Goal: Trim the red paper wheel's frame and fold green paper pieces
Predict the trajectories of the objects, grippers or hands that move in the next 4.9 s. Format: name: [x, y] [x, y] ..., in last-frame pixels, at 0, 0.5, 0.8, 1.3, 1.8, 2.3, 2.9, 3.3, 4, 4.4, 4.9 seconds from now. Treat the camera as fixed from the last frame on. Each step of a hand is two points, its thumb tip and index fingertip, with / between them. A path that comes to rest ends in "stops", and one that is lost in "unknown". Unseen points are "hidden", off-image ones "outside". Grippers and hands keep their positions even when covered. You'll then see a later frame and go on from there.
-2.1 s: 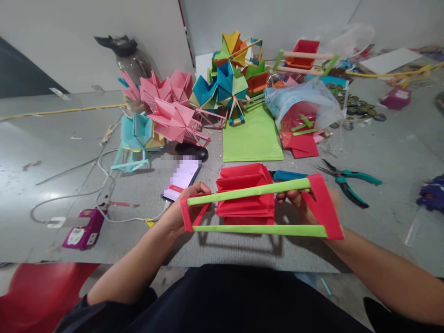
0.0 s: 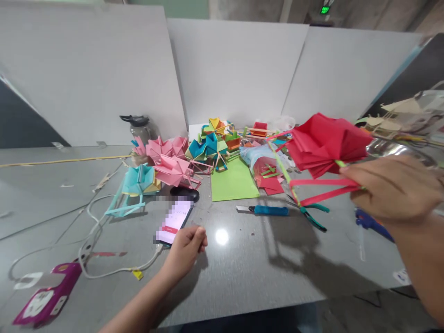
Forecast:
red paper wheel with green frame: [325, 155] [232, 197] [228, 220] [232, 231] [227, 224] [217, 230] [215, 230] [213, 227] [172, 203] [137, 193] [140, 184]
light blue and yellow paper wheel: [137, 186] [137, 186] [137, 186] [137, 186] [137, 186] [137, 186] [136, 185] [119, 184] [122, 184] [97, 189] [99, 186]
left hand: [209, 225]/[203, 247] [228, 264]/[233, 252] [205, 239]/[221, 227] [219, 242]/[234, 248] [234, 270]/[236, 269] [210, 271]/[215, 260] [144, 205]/[142, 206] [117, 197]/[118, 199] [124, 201]/[126, 199] [115, 200]/[117, 198] [105, 203]/[104, 200]
right hand: [344, 176]/[332, 179] [250, 233]/[246, 230] [246, 257]/[244, 250] [251, 270]/[247, 259] [240, 259]/[236, 254] [242, 262]/[231, 258] [253, 261]/[242, 258] [228, 260]/[236, 260] [191, 226]/[198, 237] [141, 209]/[148, 217] [133, 204]/[141, 207]

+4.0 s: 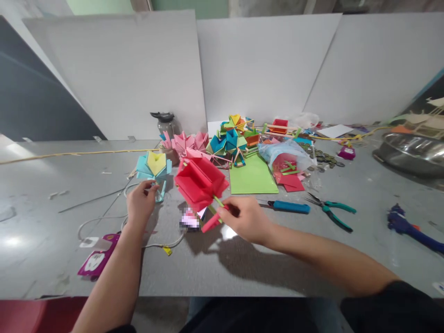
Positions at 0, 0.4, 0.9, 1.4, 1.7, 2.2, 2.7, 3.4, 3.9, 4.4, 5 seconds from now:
red paper wheel with green frame: [201, 188] [168, 179] [169, 172] [166, 169] [166, 168] [167, 164] stops
light blue and yellow paper wheel: [153, 171] [135, 174] [136, 171] [133, 171] [136, 172] [139, 171] [143, 171] stops
blue utility knife: [287, 206] [287, 206] [287, 206] [287, 206] [287, 206] [287, 206] [287, 206] [283, 203] [284, 189] [296, 190] [302, 189]
left hand: [156, 186]/[156, 184] [149, 184]/[149, 183] [141, 187]/[140, 184] [137, 187]/[135, 185] [142, 188]/[139, 186] [152, 186]/[147, 184] [159, 186]/[158, 190] [246, 234]/[246, 243] [239, 232]/[238, 241] [239, 234]/[239, 243] [241, 236]/[239, 245]
right hand: [218, 210]/[224, 220] [171, 193]/[176, 201] [163, 189]/[169, 193] [167, 180]/[172, 184] [169, 179]/[173, 181] [180, 187]/[177, 186] [278, 189]/[272, 189] [287, 203]/[286, 196] [287, 193]/[286, 200] [290, 188]/[291, 195] [299, 194]/[296, 188]

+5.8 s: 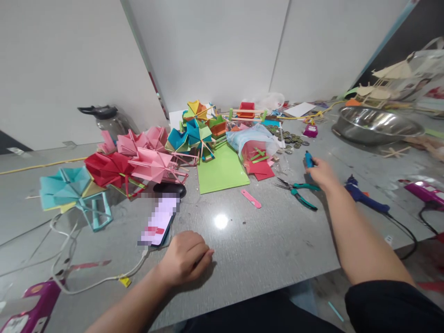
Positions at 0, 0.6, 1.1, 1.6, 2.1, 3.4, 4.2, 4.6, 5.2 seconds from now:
blue utility knife: [295, 171] [308, 167] stops
green paper sheet: [221, 171] [221, 171] [220, 168] [221, 168] [220, 168] [221, 169] [222, 168] [223, 170] [247, 197]
left hand: [210, 249]/[207, 259] [211, 240]/[211, 246] [229, 199]/[228, 196] [226, 193]/[225, 190] [225, 193]/[224, 190] [220, 188]/[218, 174] [215, 186]/[218, 187] [214, 193]/[218, 190] [237, 279]/[243, 264]

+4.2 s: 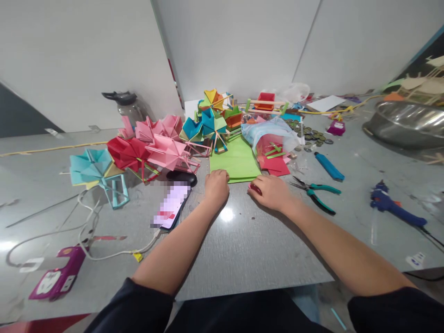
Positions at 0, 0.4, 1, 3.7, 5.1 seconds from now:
green paper sheet: [234, 161] [236, 163] [265, 197] [289, 215] [235, 233]
left hand: [225, 178]/[228, 179] [224, 185]/[229, 183] [243, 271]/[250, 257] [247, 314]/[256, 276] [196, 252]/[199, 239]
right hand: [249, 189]/[253, 189] [262, 189]/[267, 190] [288, 176]/[287, 174] [326, 240]/[325, 241] unknown

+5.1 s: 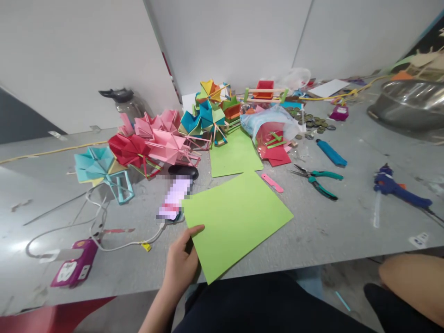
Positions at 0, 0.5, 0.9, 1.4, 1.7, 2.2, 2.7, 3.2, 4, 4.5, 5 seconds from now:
green paper sheet: [237, 220] [240, 223] [240, 216] [235, 247] [237, 237] [232, 208] [223, 188] [249, 210] [242, 215] [241, 214] [245, 213]
left hand: [200, 240]/[202, 228] [199, 239]/[205, 233] [199, 236]/[205, 233] [184, 215]/[192, 212] [229, 227]/[225, 209] [217, 188]/[220, 190] [210, 192]/[202, 187] [207, 197]/[204, 192] [234, 218]/[234, 204] [235, 215]/[235, 192] [245, 223]/[252, 206]

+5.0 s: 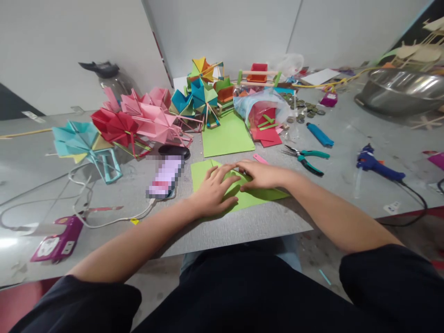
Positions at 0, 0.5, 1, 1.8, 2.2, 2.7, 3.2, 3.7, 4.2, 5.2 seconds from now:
left hand: [235, 198]/[241, 182] [233, 212]/[241, 194] [234, 211]/[241, 194] [234, 208]/[240, 188] [232, 208]/[240, 190] [234, 208]/[240, 190] [233, 208]/[240, 189] [233, 208]/[241, 191] [233, 207]/[243, 194] [231, 204]/[245, 198]
right hand: [239, 191]/[226, 170] [244, 192]/[231, 172] [250, 190]/[239, 177] [250, 192]/[238, 176] [255, 195]/[241, 175] [262, 197]/[247, 176] [276, 198]/[255, 173] [277, 197]/[255, 172] [269, 195]/[256, 174] [264, 196]/[253, 174]

